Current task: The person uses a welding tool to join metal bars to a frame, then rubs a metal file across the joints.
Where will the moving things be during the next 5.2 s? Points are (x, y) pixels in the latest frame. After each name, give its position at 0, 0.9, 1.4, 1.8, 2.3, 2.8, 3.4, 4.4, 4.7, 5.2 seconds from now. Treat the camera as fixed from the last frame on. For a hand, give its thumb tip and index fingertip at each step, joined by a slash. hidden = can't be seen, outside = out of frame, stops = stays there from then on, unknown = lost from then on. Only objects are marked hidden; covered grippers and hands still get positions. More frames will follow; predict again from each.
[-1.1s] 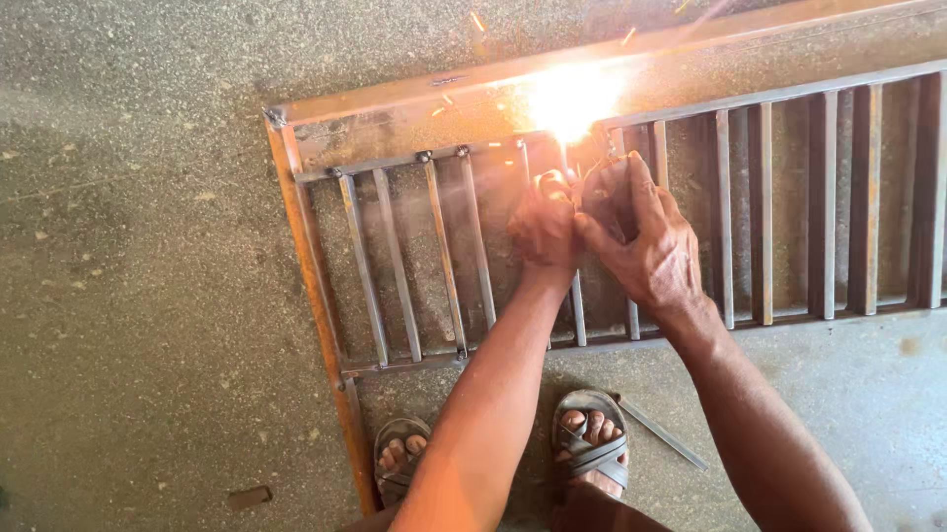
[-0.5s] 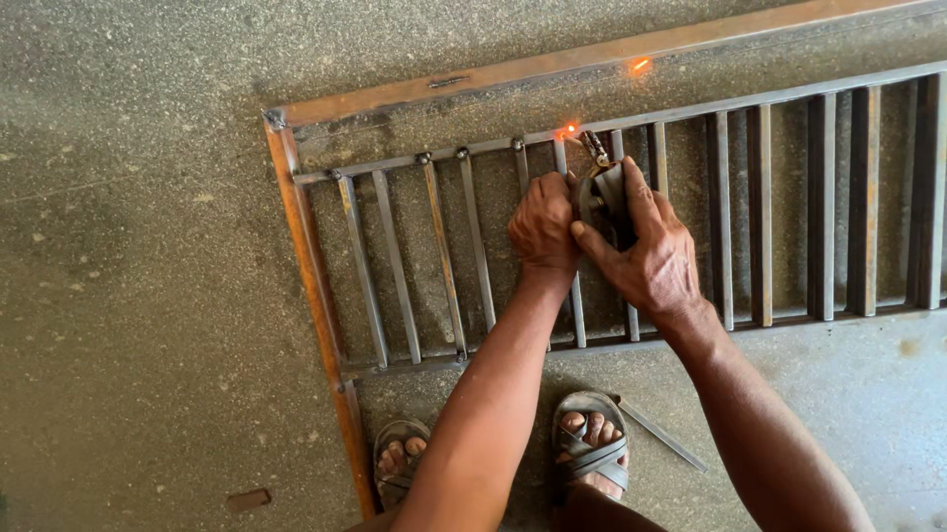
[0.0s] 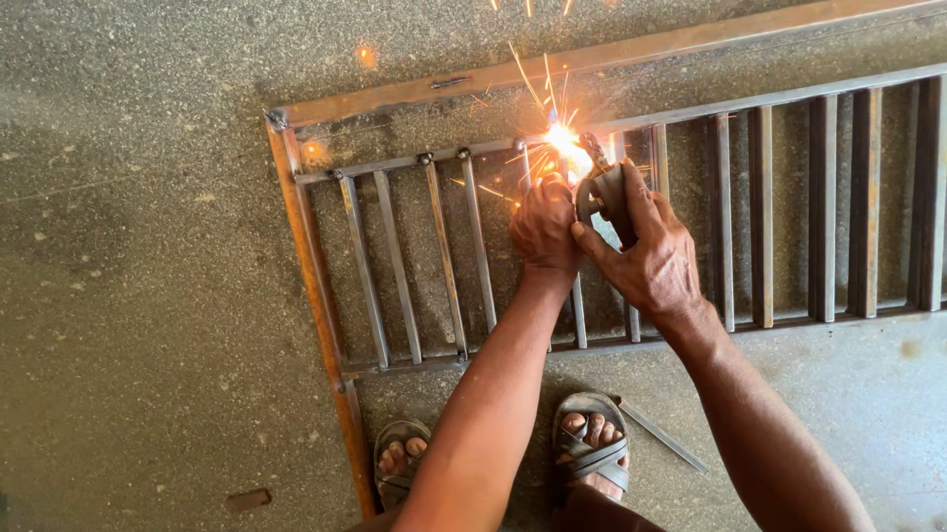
black welding electrode holder: (610, 202) (826, 411) (811, 431) (812, 445) (808, 471) (808, 471) (808, 471) (793, 436) (745, 445) (615, 464)
left hand: (573, 193)/(565, 191) (579, 182)/(565, 198) (592, 254)/(569, 242) (580, 269)/(569, 257) (585, 279)/(569, 256) (578, 286)/(569, 292) (576, 293)/(572, 295) stops
right hand: (577, 233)/(635, 158) (804, 414)/(857, 426) (782, 436)/(843, 436) (765, 428)/(833, 436) (580, 362)/(596, 358) (571, 354)/(593, 367) (590, 403)/(606, 369) (755, 443)/(813, 457) (726, 461)/(755, 446) (615, 471)/(634, 441)

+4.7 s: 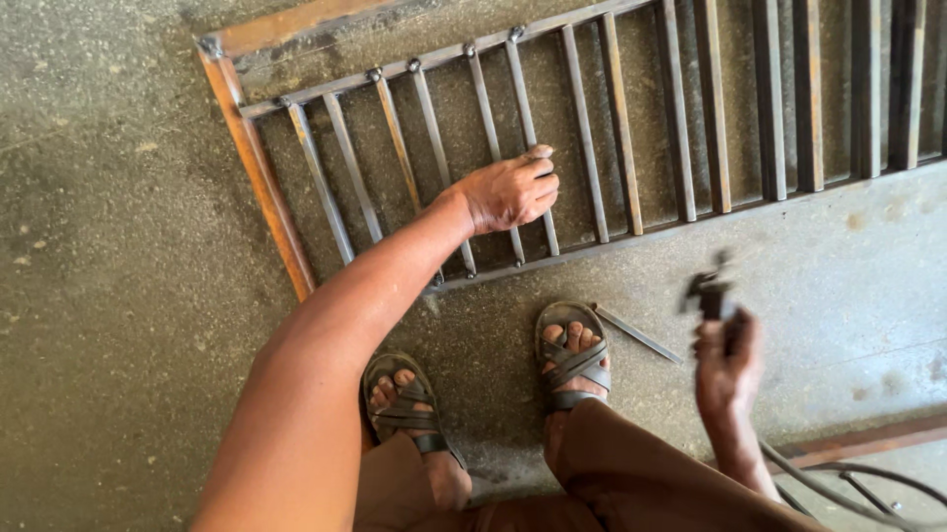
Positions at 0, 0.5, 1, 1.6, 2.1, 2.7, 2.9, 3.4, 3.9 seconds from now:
black welding electrode holder: (715, 307) (592, 330) (586, 325) (586, 323) (586, 319) (700, 318) (799, 325) (767, 320) (767, 320)
thin metal file: (638, 334) (638, 334) (638, 334) (638, 334) (638, 334) (638, 334) (638, 334) (638, 334) (726, 318)
left hand: (541, 187)/(532, 195) (541, 187)/(534, 194) (540, 186)/(532, 193) (541, 186)/(533, 195) (544, 193)/(537, 194) (542, 191)/(541, 187) (542, 190)/(537, 189) (526, 172)/(515, 176) (517, 143)/(506, 150)
right hand: (699, 327)/(725, 310) (594, 342)/(610, 312) (590, 338)/(603, 307) (589, 337)/(602, 306) (590, 336)/(601, 310) (681, 323)/(718, 317) (770, 334)/(804, 340) (672, 327)/(690, 316) (711, 329)/(728, 338)

